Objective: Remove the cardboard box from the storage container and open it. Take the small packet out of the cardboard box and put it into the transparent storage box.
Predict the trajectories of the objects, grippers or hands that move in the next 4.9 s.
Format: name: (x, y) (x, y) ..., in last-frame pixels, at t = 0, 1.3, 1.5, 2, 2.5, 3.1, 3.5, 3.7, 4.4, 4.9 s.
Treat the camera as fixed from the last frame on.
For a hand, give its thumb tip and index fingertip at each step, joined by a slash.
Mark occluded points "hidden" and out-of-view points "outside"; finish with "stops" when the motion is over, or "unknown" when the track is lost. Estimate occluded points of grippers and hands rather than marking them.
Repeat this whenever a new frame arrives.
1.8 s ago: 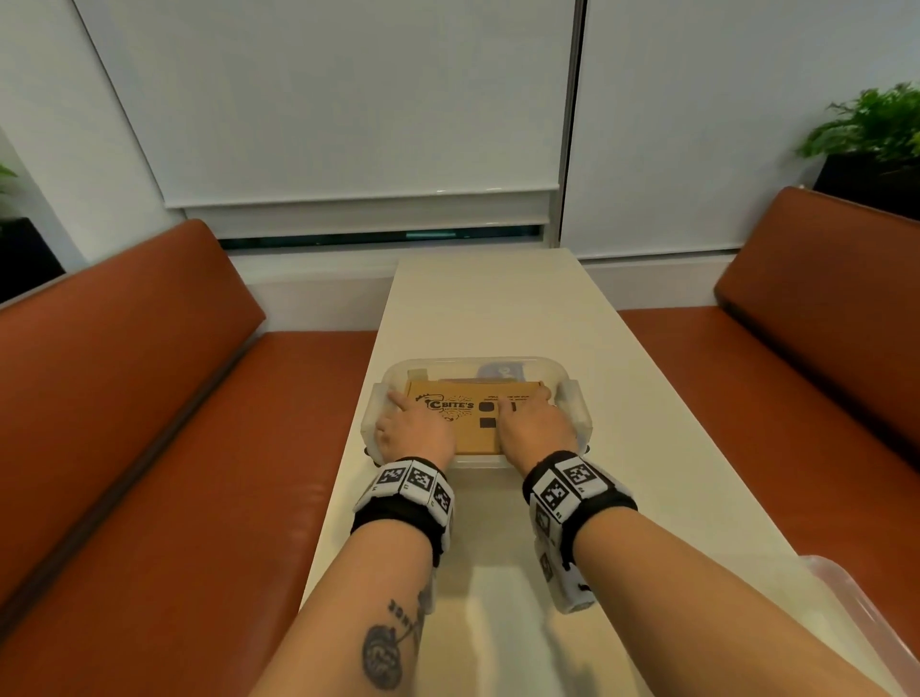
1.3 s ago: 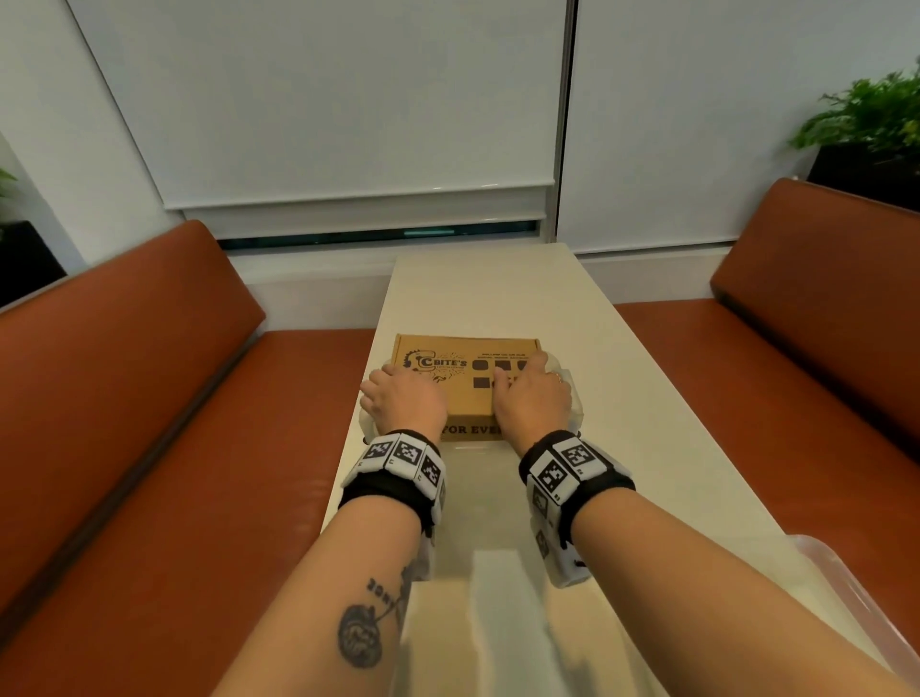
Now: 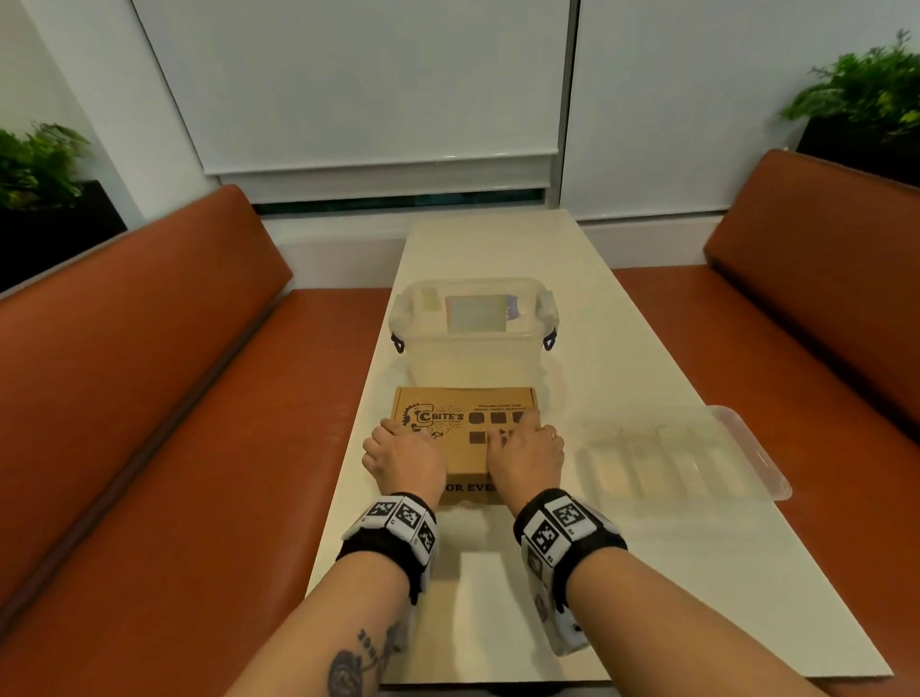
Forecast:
brown cardboard box: (464, 441) (453, 473) (454, 472) (457, 446) (463, 455) (456, 460) (459, 457) (457, 449) stops
bunch of white packets: hidden hidden hidden hidden hidden hidden hidden hidden (450, 482) (463, 438)
left hand: (417, 429)/(381, 419) (357, 465)/(377, 450) (387, 455)/(387, 421) (374, 384)/(381, 406) (373, 375)/(374, 404) (376, 413)/(382, 439) (376, 440)/(380, 414) (397, 444)/(402, 429) (419, 461)/(429, 459) (430, 426)/(437, 431)
right hand: (497, 427)/(527, 419) (449, 498)/(445, 448) (455, 433)/(453, 398) (524, 376)/(536, 356) (548, 367)/(546, 389) (506, 401)/(516, 431) (541, 419)/(534, 406) (479, 454)/(479, 457) (473, 497)/(464, 478) (467, 437)/(459, 424)

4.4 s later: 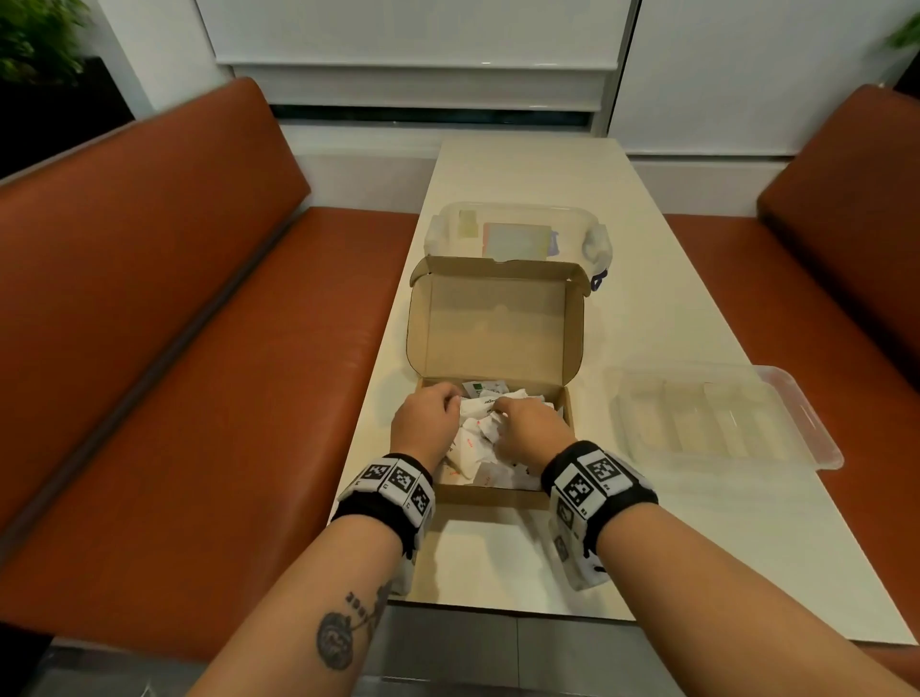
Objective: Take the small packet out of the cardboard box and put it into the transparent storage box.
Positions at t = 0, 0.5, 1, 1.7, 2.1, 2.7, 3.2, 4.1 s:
bunch of white packets: (482, 417) (502, 373) (504, 372) (500, 336) (497, 335) (496, 353) (524, 374) (633, 394)
narrow white sachet: hidden hidden hidden hidden hidden hidden (552, 324) (700, 413)
left hand: (451, 393)/(460, 392) (468, 357)/(472, 364) (489, 380)/(494, 371) (490, 335)/(516, 338) (483, 319)/(512, 317) (505, 342)/(503, 343) (530, 361)/(528, 357) (632, 384)/(623, 368)
right hand: (505, 433)/(495, 413) (507, 372)/(499, 358) (506, 368)/(507, 346) (498, 339)/(491, 336) (499, 318)/(499, 308) (510, 335)/(525, 300) (554, 316)/(547, 335) (666, 396)/(662, 394)

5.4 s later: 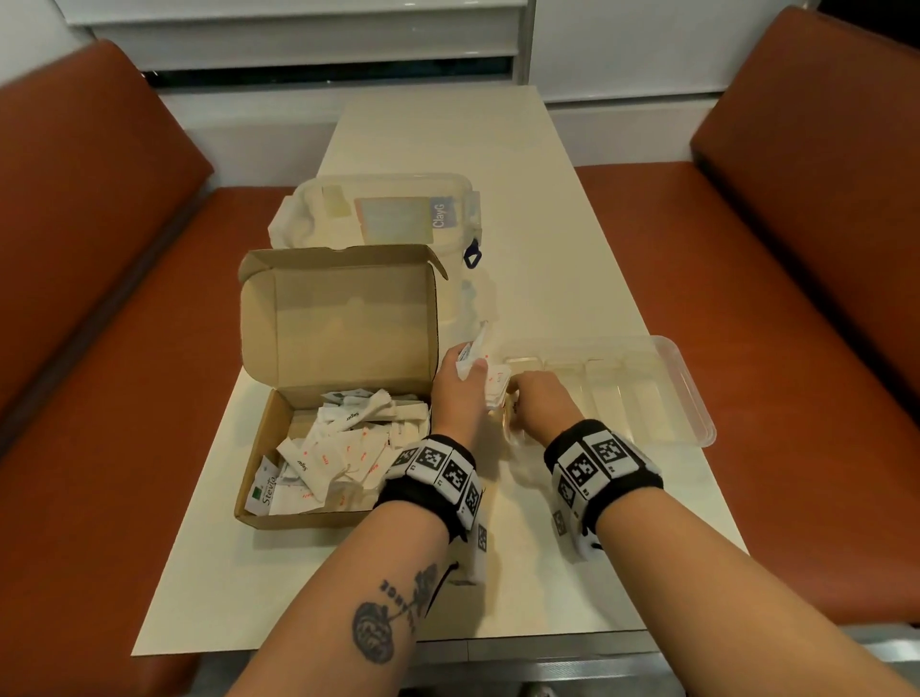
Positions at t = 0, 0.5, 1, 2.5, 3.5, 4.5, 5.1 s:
bunch of white packets: (484, 374) (500, 378) (488, 369) (488, 347) (491, 359) (522, 344) (526, 351)
narrow white sachet: hidden (501, 342) (527, 313) (513, 391) (523, 414) (532, 416) (532, 416)
left hand: (478, 357)/(473, 340) (503, 364)/(502, 348) (493, 354)/(497, 346) (484, 329)/(498, 313) (490, 343)/(502, 329) (499, 336)/(505, 316) (530, 352)/(533, 327)
right hand: (517, 404)/(505, 393) (522, 330)/(495, 317) (571, 294)/(560, 284) (536, 391)/(524, 393) (521, 423)/(517, 396) (533, 339)/(538, 330) (543, 348)/(545, 329)

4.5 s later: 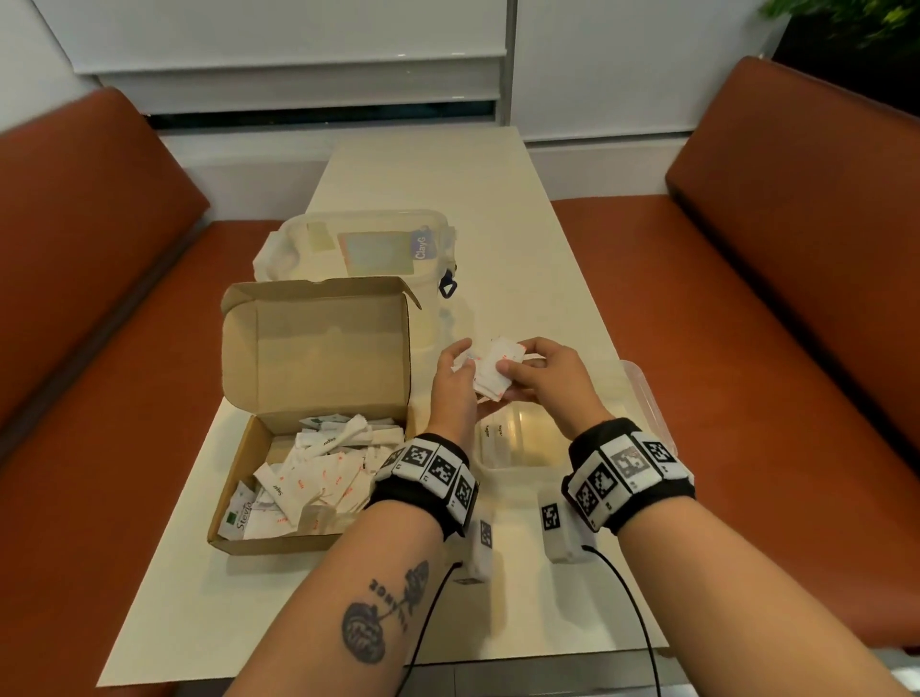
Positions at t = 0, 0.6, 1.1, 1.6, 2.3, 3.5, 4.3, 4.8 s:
bunch of white packets: (492, 369) (496, 376) (508, 385) (503, 377) (495, 374) (499, 379) (500, 378) (490, 371)
small white packet with red print: hidden hidden hidden (538, 378) (531, 397) (534, 401) hidden hidden
left hand: (470, 362)/(476, 343) (499, 377)/(501, 353) (514, 386)/(514, 362) (499, 379)/(499, 355) (500, 375)/(497, 351) (505, 380)/(503, 355) (497, 375)/(498, 354) (490, 374)/(488, 351)
right hand: (500, 365)/(506, 356) (511, 373)/(514, 355) (533, 386)/(535, 375) (544, 370)/(545, 369) (531, 392)/(540, 392) (542, 371)/(549, 381) (523, 387)/(530, 379) (534, 400)/(542, 400)

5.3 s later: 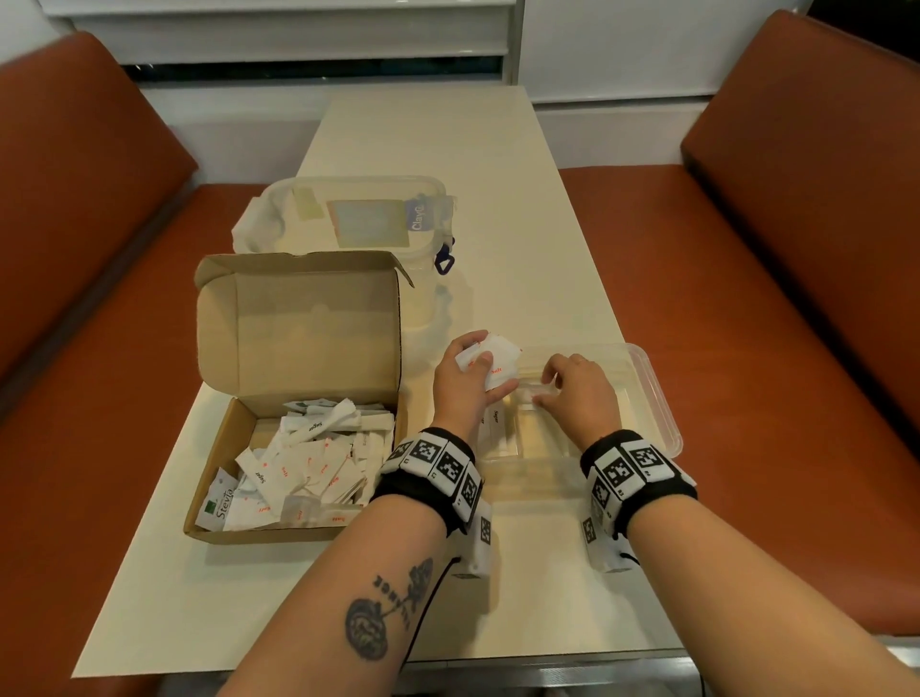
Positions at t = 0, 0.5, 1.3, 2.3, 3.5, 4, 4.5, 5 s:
small white packet with red print: hidden hidden (508, 369) (539, 391) hidden (532, 397) hidden hidden
small white packet with red print: hidden hidden hidden hidden hidden (525, 361) (529, 393) (530, 395)
right hand: (536, 393)/(544, 381) (556, 375)/(561, 386) (506, 372)/(518, 365) (553, 384)/(552, 379) (491, 366)/(500, 341) (526, 361)/(534, 361) (534, 385)/(546, 384) (532, 392)/(539, 382)

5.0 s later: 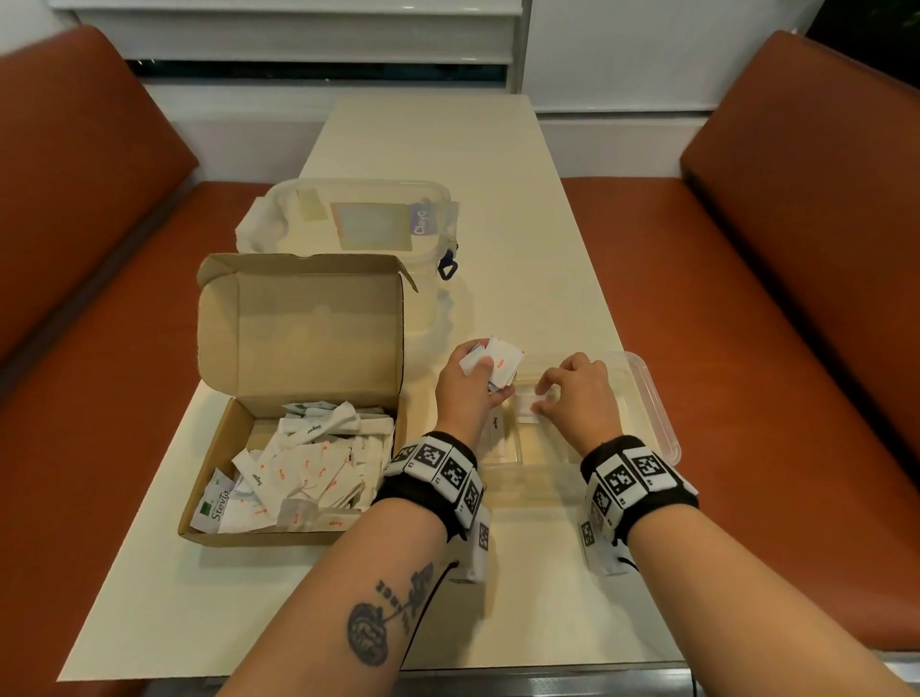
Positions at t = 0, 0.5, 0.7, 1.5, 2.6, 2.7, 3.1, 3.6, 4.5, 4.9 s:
small white packet with red print: hidden hidden hidden (520, 373) (530, 408) (530, 410) (532, 410) (530, 411) hidden hidden
small white packet with red print: hidden hidden hidden hidden hidden hidden hidden (520, 369) (532, 408) (534, 409)
left hand: (488, 365)/(493, 343) (499, 370)/(505, 346) (512, 371)/(498, 345) (507, 367)/(506, 349) (495, 368)/(494, 345) stops
right hand: (532, 400)/(539, 390) (514, 364)/(521, 347) (509, 367)/(526, 357) (525, 366)/(535, 367) (537, 404)/(544, 400) (534, 410)/(543, 395) (529, 410)/(543, 401) (523, 369)/(522, 356) (534, 404)/(541, 394) (532, 411)/(546, 397)

